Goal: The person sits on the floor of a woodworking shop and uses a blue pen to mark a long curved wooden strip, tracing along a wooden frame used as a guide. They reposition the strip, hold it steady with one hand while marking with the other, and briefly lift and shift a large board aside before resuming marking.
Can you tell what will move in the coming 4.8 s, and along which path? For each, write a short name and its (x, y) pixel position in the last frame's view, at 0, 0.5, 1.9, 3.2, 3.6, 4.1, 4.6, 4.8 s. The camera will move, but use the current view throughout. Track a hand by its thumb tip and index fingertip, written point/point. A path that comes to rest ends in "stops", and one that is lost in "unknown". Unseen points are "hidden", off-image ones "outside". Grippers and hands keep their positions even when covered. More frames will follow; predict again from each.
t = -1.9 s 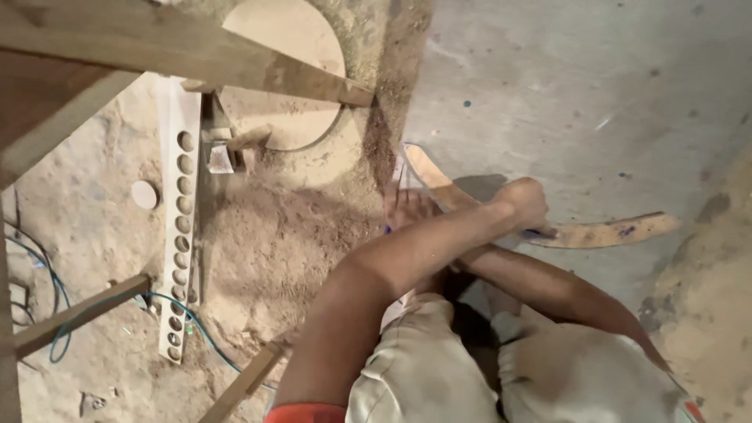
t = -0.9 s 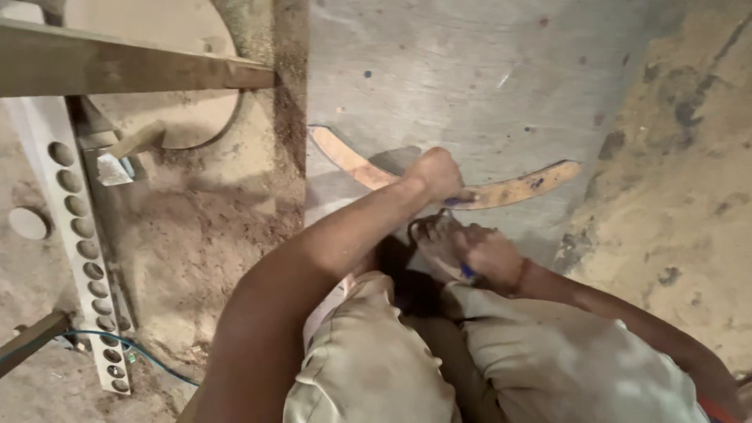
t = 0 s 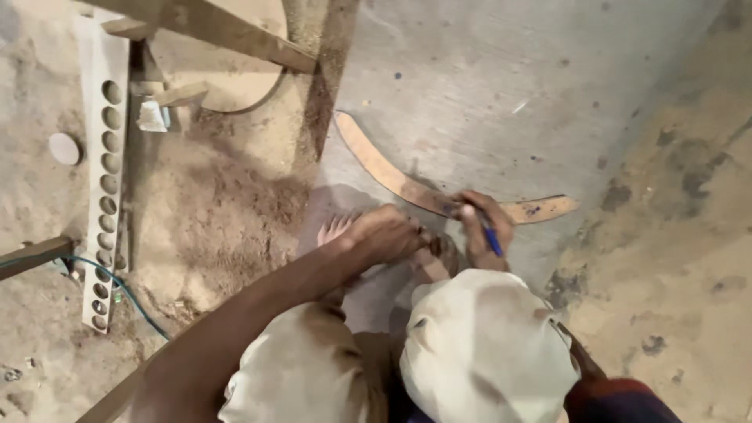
curved wooden template strip: (437, 202) (437, 202) (420, 239) (432, 230) stops
blue pen: (486, 231) (404, 231) (537, 269) (550, 255) stops
left hand: (413, 245)/(414, 242) (350, 203)/(355, 178) (338, 183)/(314, 153) (347, 178)/(320, 145) stops
right hand: (466, 208)/(461, 197) (381, 231)/(378, 218) (529, 251)/(561, 244) (532, 240)/(566, 232) stops

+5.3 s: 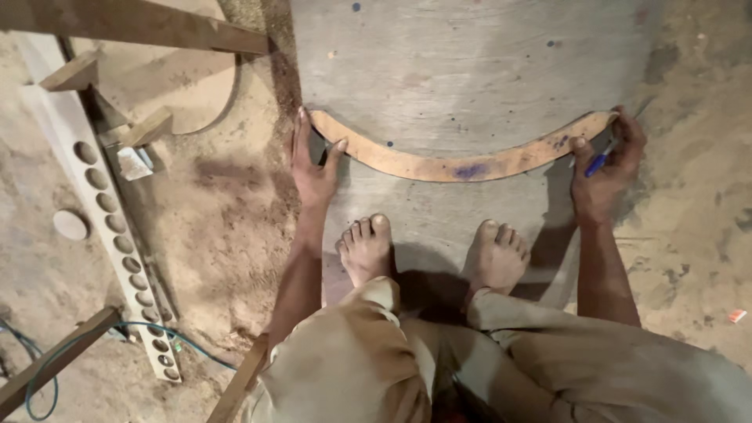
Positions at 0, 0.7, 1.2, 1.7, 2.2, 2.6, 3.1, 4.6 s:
blue pen: (605, 154) (606, 153) (606, 155) (604, 153) (604, 154) (596, 154) (350, 84) (596, 108)
left hand: (344, 142)/(304, 113) (346, 143)/(302, 112) (344, 144)/(304, 114) (346, 145)/(316, 119) (466, 215)/(461, 167) (462, 211)/(461, 170) (456, 201)/(457, 171) (452, 220)/(453, 173)
right hand: (576, 137)/(622, 115) (576, 138)/(622, 114) (578, 139)/(622, 115) (568, 140)/(622, 113) (571, 138)/(621, 118) (584, 127)/(602, 104) (338, 99)/(330, 91) (588, 120)/(580, 123)

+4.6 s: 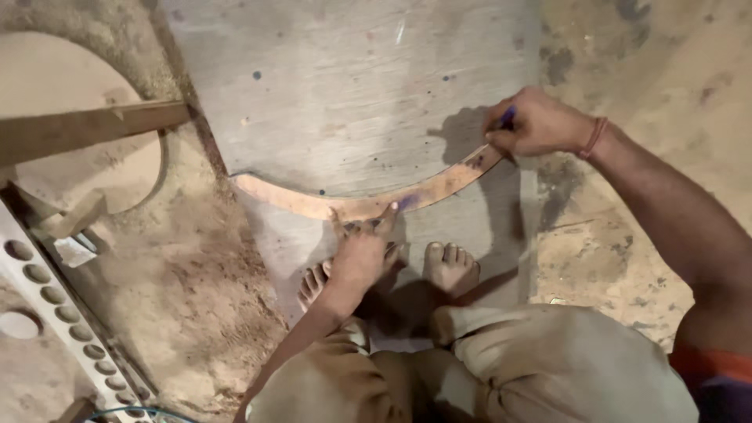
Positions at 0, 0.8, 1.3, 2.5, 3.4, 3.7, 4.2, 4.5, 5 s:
curved wooden template strip: (385, 206) (385, 206) (385, 206) (385, 206) (385, 206) (385, 206) (387, 205) (394, 231) (395, 231)
blue pen: (501, 126) (571, 162) (520, 200) (247, 227) (481, 233) (553, 183) (524, 167) (527, 198) (522, 197)
left hand: (398, 249)/(390, 203) (354, 218)/(391, 197) (375, 208)/(404, 206) (381, 196)/(411, 198) (394, 209)/(394, 203) (373, 198)/(402, 201) (275, 190)/(224, 173) (289, 220)/(235, 200) (293, 233)/(239, 213)
right hand: (496, 138)/(491, 141) (550, 147)/(549, 142) (508, 182)/(511, 177) (248, 216)/(235, 194) (465, 228)/(457, 216) (531, 164)/(529, 155) (505, 149)/(528, 125) (507, 180)/(527, 156) (505, 180)/(524, 158)

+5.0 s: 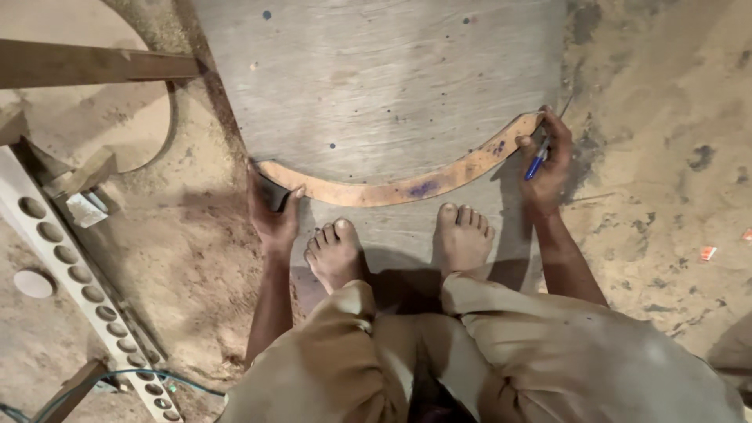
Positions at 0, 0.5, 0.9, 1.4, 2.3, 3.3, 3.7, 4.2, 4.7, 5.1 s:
blue pen: (542, 154) (540, 152) (539, 152) (537, 153) (537, 156) (536, 154) (536, 153) (362, 140) (276, 138) (353, 165)
left hand: (302, 191)/(248, 167) (302, 187)/(252, 165) (303, 183)/(254, 161) (301, 183)/(251, 159) (299, 185)/(250, 162) (383, 215)/(376, 186) (421, 234)/(410, 189) (411, 227)/(406, 188) (415, 224)/(421, 194) (407, 229)/(409, 196)
right hand: (524, 136)/(546, 112) (522, 133)/(545, 110) (521, 133)/(545, 111) (519, 137)/(544, 113) (518, 139)/(544, 113) (515, 137)/(544, 111) (515, 138)/(543, 111) (338, 147)/(332, 138) (270, 147)/(263, 145) (342, 173)/(333, 168)

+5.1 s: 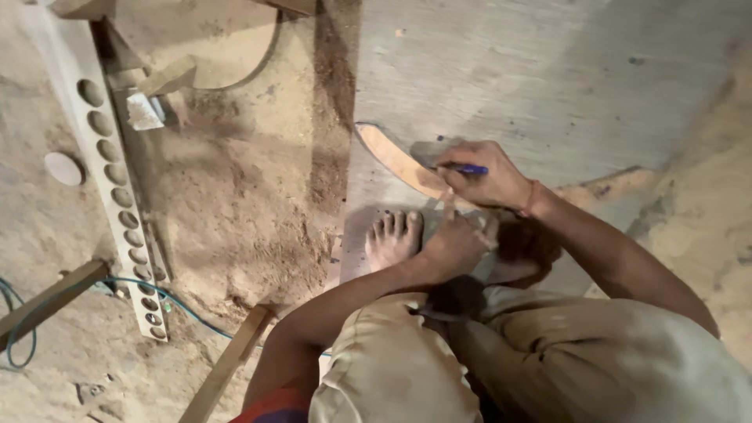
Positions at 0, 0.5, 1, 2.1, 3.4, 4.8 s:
blue pen: (463, 169) (599, 185) (697, 157) (644, 255) hidden (616, 251)
left hand: (479, 242)/(491, 211) (476, 252)/(492, 206) (476, 255)/(489, 207) (473, 188)/(526, 207) (508, 200)/(511, 199) (511, 206)/(514, 206)
right hand: (448, 173)/(440, 165) (591, 191)/(582, 188) (665, 172)/(658, 160) (650, 221)/(660, 210) (411, 229)/(398, 213) (603, 236)/(599, 222)

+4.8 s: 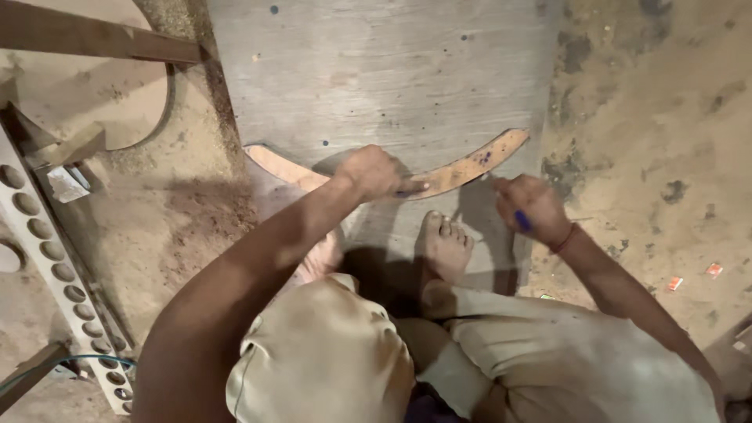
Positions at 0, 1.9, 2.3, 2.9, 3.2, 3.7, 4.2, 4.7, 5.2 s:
blue pen: (513, 209) hidden hidden (472, 210) (479, 203) (475, 198) (474, 193) (615, 260) (594, 307)
right hand: (499, 198)/(492, 186) (401, 254)/(390, 236) (502, 148)/(511, 112) (459, 206)/(461, 177) (471, 199)/(463, 170) (474, 198)/(460, 160) (468, 197)/(464, 154) (603, 247)/(631, 222) (587, 298)/(599, 281)

